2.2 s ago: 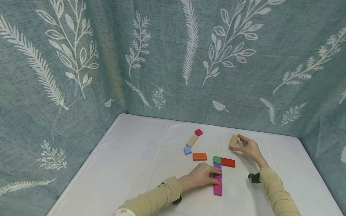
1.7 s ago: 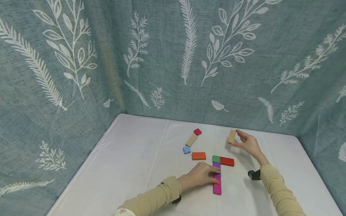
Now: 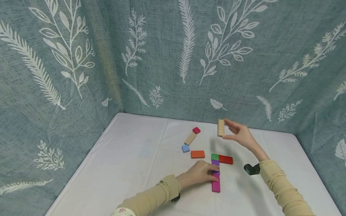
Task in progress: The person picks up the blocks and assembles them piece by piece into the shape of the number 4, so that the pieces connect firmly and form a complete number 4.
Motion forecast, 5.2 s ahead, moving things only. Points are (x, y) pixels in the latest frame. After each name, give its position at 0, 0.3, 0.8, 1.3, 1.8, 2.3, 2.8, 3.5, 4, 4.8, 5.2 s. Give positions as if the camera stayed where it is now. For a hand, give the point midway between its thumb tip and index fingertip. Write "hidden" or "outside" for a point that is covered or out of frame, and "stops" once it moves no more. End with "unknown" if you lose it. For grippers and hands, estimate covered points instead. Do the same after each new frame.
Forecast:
plain wooden rectangular block: (221, 128) (220, 131) (218, 138) (217, 141) (216, 143) (215, 145) stops
right hand: (215, 127) (214, 130) (212, 137) (211, 140) (210, 142) (209, 144) (208, 145) (209, 145) (209, 145) (210, 144) (211, 140)

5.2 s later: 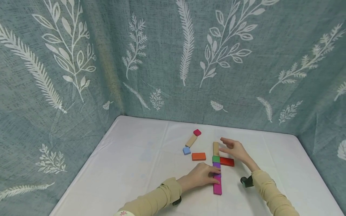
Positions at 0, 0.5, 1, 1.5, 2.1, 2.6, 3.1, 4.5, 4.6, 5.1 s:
right hand: (212, 142) (212, 137) (217, 132) (222, 130) (220, 138) (216, 147) (212, 159) (210, 161) stops

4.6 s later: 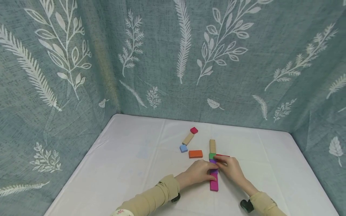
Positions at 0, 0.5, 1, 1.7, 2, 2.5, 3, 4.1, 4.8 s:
left hand: (210, 172) (209, 171) (206, 160) (194, 145) (191, 141) (189, 146) (191, 149) (190, 151) (193, 147)

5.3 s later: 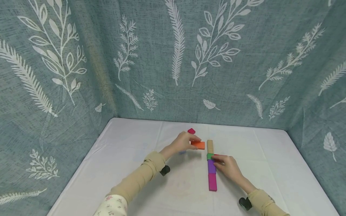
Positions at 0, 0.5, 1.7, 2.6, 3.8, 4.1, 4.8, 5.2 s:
orange rectangular block: (198, 145) (201, 153) (201, 157) stops
left hand: (192, 144) (194, 150) (195, 154) (196, 153) (185, 135) (179, 130) (176, 134) (175, 143)

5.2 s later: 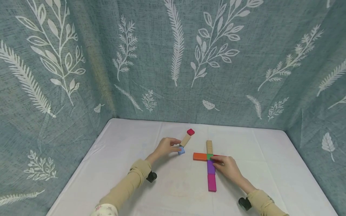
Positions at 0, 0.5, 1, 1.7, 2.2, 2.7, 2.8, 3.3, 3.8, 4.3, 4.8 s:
small light blue square block: (181, 151) (181, 150) (181, 150) (182, 149) (182, 140) (185, 137) (186, 138) (188, 151) (189, 155) stops
left hand: (174, 144) (174, 149) (175, 149) (175, 147) (176, 138) (178, 136) (179, 137) (181, 148) (182, 152) stops

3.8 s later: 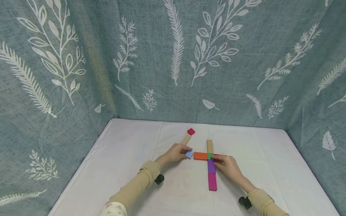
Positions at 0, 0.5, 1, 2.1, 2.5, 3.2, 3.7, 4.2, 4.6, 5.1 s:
left hand: (183, 152) (183, 151) (184, 151) (183, 148) (182, 142) (178, 127) (179, 134) (178, 139) stops

